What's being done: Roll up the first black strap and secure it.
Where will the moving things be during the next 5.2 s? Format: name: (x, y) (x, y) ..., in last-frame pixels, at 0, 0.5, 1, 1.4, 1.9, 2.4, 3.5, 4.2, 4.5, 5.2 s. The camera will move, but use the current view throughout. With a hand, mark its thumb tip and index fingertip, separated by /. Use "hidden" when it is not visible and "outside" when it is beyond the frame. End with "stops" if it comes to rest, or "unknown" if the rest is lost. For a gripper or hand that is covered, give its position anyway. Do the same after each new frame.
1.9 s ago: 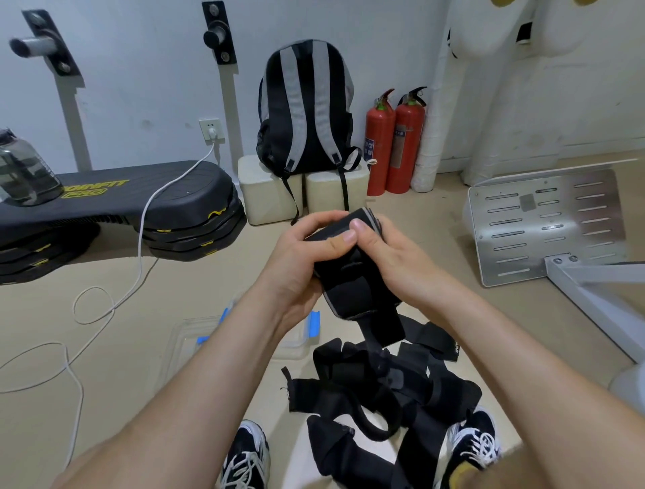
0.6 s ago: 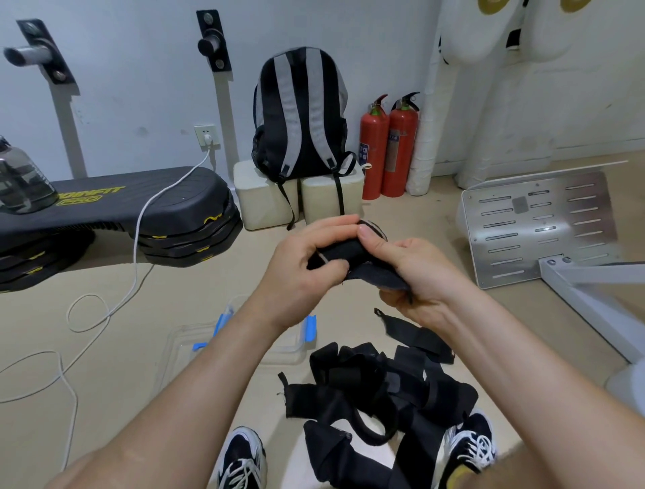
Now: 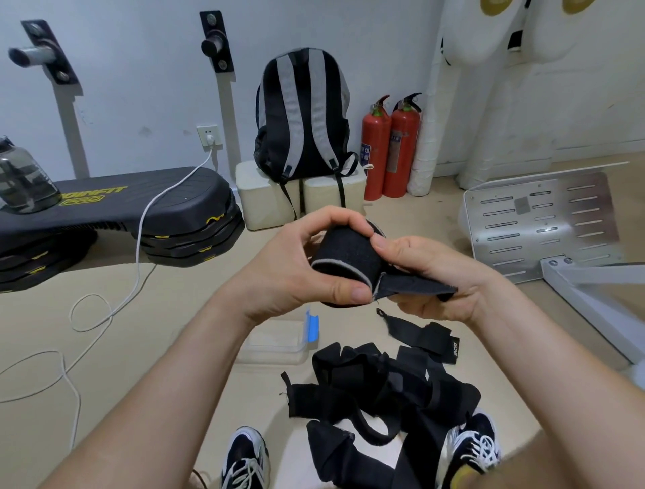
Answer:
black rolled strap with grey edging: (351, 260) (333, 275) (334, 258) (323, 247) (350, 246) (328, 249) (340, 289) (267, 250) (204, 303) (237, 379)
left hand: (368, 299)/(369, 239) (338, 326)/(361, 259) (343, 261)/(339, 238) (326, 252)/(326, 217) (342, 284)/(341, 211) (335, 267)/(351, 227) (330, 220)/(324, 243) (255, 226)/(256, 242) (160, 284)/(158, 314) (220, 391)/(212, 370)
right hand: (362, 246)/(376, 272) (346, 270)/(367, 287) (333, 266)/(327, 254) (341, 276)/(345, 283) (346, 268)/(347, 268) (325, 259)/(359, 245) (351, 233)/(349, 265) (256, 220)/(250, 191) (184, 293)/(163, 312) (275, 376)/(269, 373)

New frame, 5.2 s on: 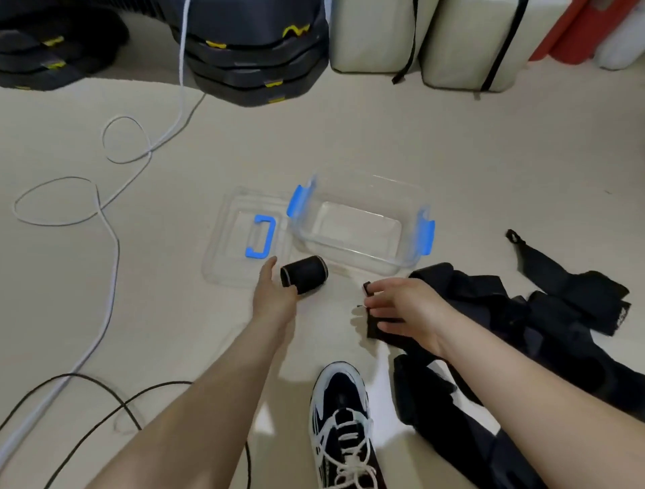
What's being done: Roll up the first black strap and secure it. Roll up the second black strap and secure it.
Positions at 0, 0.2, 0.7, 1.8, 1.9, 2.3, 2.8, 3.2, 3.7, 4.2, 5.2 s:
black MCYO wrist strap: (388, 325) (388, 325) (434, 339) outside outside outside (592, 369) (590, 390) (565, 394) (593, 362) outside
black XTEP wrist strap: (448, 423) (448, 423) (448, 423) (448, 423) (448, 423) (448, 423) (448, 423) (472, 463) (458, 476) (589, 443) outside
left hand: (290, 293)/(281, 261) (341, 322)/(359, 321) (440, 363)/(422, 322) outside outside (557, 223)/(557, 224) (467, 334)/(449, 316) (445, 417)/(424, 375) (434, 421)/(411, 409) (589, 431)/outside outside
right hand: (380, 302)/(367, 293) (404, 318)/(388, 306) (436, 371)/(453, 314) unknown

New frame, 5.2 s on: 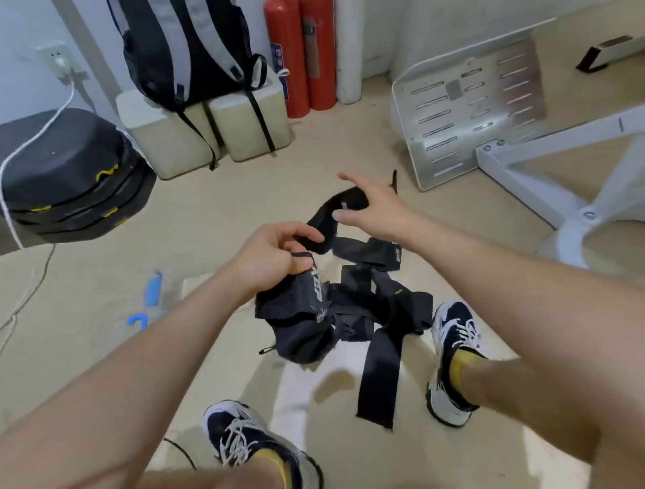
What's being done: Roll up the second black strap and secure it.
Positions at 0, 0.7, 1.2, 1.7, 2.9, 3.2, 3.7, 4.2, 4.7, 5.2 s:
black MCYO wrist strap: (335, 212) (328, 247) (333, 244) (317, 236) (255, 180) (227, 165) (228, 207) (239, 211) (192, 214) (178, 217)
black MCYO wrist strap: (368, 252) (368, 252) (374, 248) (364, 234) (291, 101) (262, 123) (272, 160) (294, 201) (230, 170) (251, 169)
black XTEP wrist strap: (300, 313) (358, 307) (381, 305) stops
left hand: (304, 264)/(322, 243) (348, 286)/(357, 286) (336, 252)/(337, 246) (313, 233)/(313, 232) (248, 164)/(265, 135) (218, 133)/(221, 120) (211, 179)/(219, 134) (208, 170)/(213, 94) (35, 68)/(29, 45) outside
right hand: (332, 215)/(333, 182) (378, 296)/(385, 301) (385, 261)/(390, 243) (370, 236)/(373, 231) (243, 72)/(235, 52) (204, 15)/(173, 20) (220, 52)/(210, 59) (175, 46)/(196, 55) (229, 244)/(206, 225) (260, 158)/(259, 181)

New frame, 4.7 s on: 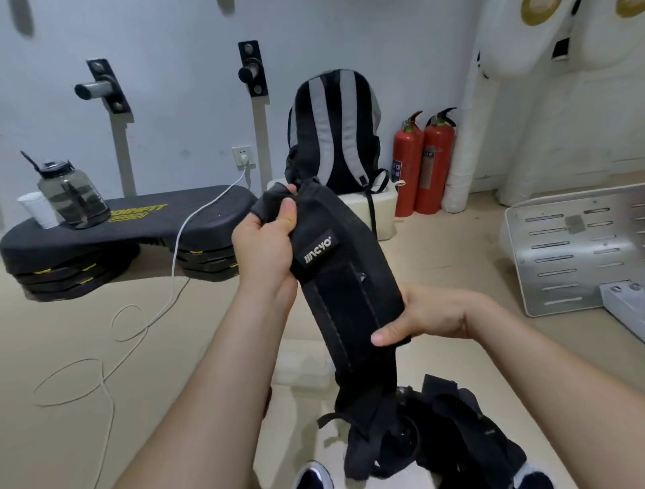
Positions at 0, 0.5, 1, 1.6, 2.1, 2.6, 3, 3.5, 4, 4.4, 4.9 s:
black MCYO wrist strap: (341, 308) (317, 300) (311, 332) (317, 302) (303, 312) (295, 374) (313, 373) (318, 356) (330, 366) (346, 327) (323, 327)
black MCYO wrist strap: (381, 282) (389, 279) (395, 326) (372, 290) (407, 311) (414, 253) (414, 248) (459, 263) (412, 274) (383, 276) (366, 265)
left hand: (295, 207)/(298, 195) (229, 219)/(231, 222) (365, 294)/(370, 278) (347, 248)/(356, 269) (293, 205)/(303, 221) (321, 324)/(322, 302) (384, 306)/(384, 306) (317, 216)/(316, 230) (401, 301)/(392, 289) (341, 235)/(342, 247) unknown
right hand: (373, 346)/(355, 323) (399, 273)/(396, 292) (387, 255)/(385, 250) (394, 277)/(354, 209) (405, 239)/(379, 210) (434, 208)/(427, 212) (419, 209)/(406, 217) (440, 235)/(435, 238) (396, 198)/(418, 216) (371, 243)/(380, 248) (362, 296)/(391, 261)

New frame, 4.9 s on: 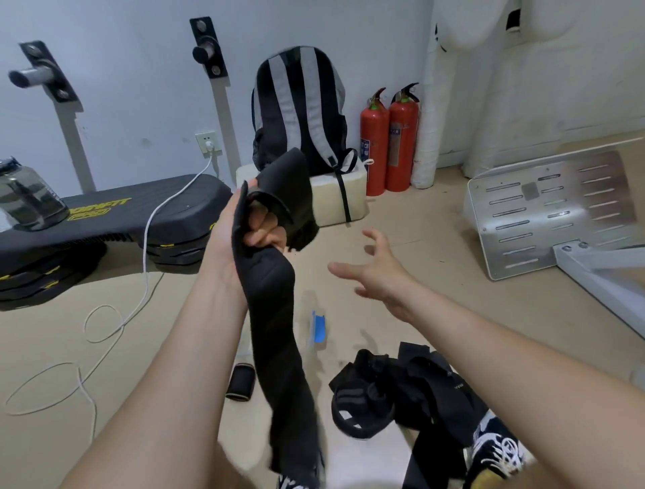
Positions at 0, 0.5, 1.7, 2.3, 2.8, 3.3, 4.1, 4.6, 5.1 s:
black MCYO wrist strap: (294, 301) (274, 302) (278, 340) (319, 286) (302, 292) (293, 265) (293, 443) (302, 415) (302, 415)
black MCYO wrist strap: (331, 239) (313, 229) (360, 260) (364, 267) (370, 234) (358, 275) (358, 348) (340, 369) (359, 398)
right hand: (328, 268)/(356, 234) (344, 245)/(359, 274) (350, 229)/(346, 209) (337, 221)/(325, 205) (362, 217)/(346, 171) (339, 246)/(332, 223) (349, 345)/(328, 331) (368, 425)/(337, 421) (345, 372)/(352, 385)

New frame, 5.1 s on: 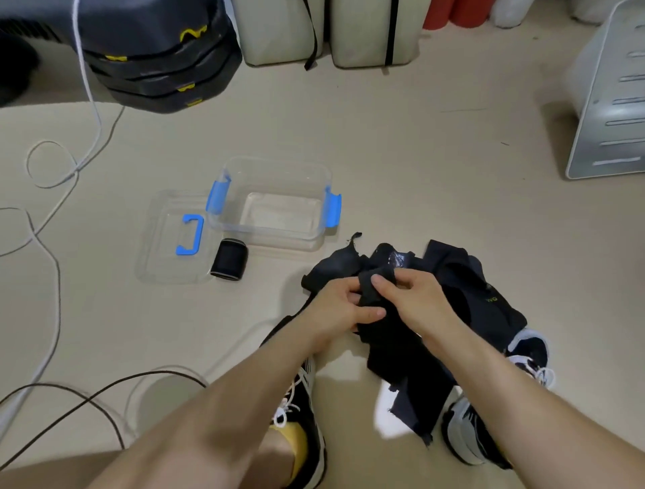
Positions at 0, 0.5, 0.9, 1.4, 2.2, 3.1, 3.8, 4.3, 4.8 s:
black MCYO wrist strap: (317, 287) (324, 296) (335, 276) outside (526, 165) hidden hidden hidden hidden
black MCYO wrist strap: (385, 313) (399, 298) (591, 348) hidden hidden hidden hidden (603, 172) outside
left hand: (384, 314)/(385, 294) (291, 330)/(286, 326) (320, 266)/(393, 243) unknown
right hand: (371, 279)/(377, 294) (383, 243)/(378, 266) (499, 186)/(566, 265) unknown

